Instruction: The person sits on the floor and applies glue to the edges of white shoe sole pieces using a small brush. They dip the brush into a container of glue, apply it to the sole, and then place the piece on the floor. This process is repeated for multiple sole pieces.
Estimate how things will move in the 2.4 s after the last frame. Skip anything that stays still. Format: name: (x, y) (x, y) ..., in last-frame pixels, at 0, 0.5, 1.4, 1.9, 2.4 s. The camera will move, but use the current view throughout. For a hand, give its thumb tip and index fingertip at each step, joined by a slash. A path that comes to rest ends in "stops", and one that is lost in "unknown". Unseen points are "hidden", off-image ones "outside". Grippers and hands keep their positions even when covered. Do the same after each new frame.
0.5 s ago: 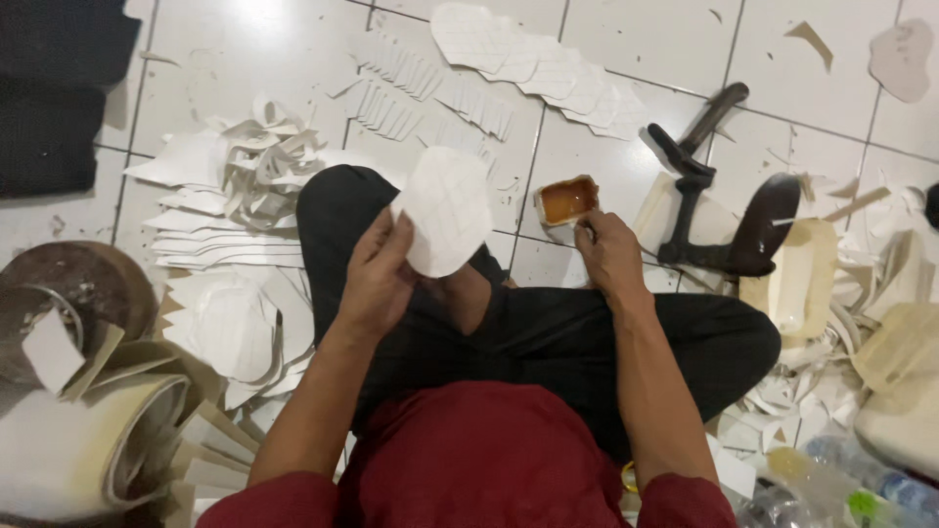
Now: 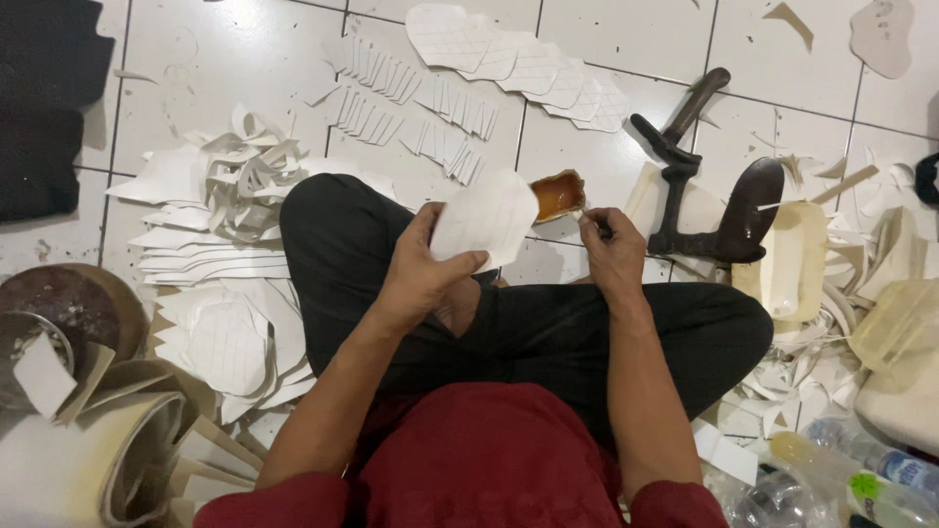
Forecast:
white shoe sole piece: (486, 221) (489, 216) (514, 216) stops
small glue brush: (591, 219) (585, 219) (574, 226) (583, 222) (567, 245)
left hand: (487, 259)/(465, 219) (495, 224)/(479, 190) (513, 237)/(508, 225) (511, 247)/(511, 229) (512, 236)/(513, 223)
right hand: (583, 220)/(585, 216) (580, 218)/(582, 216) (573, 226)/(576, 219) (583, 223)/(585, 218) (565, 247)/(569, 245)

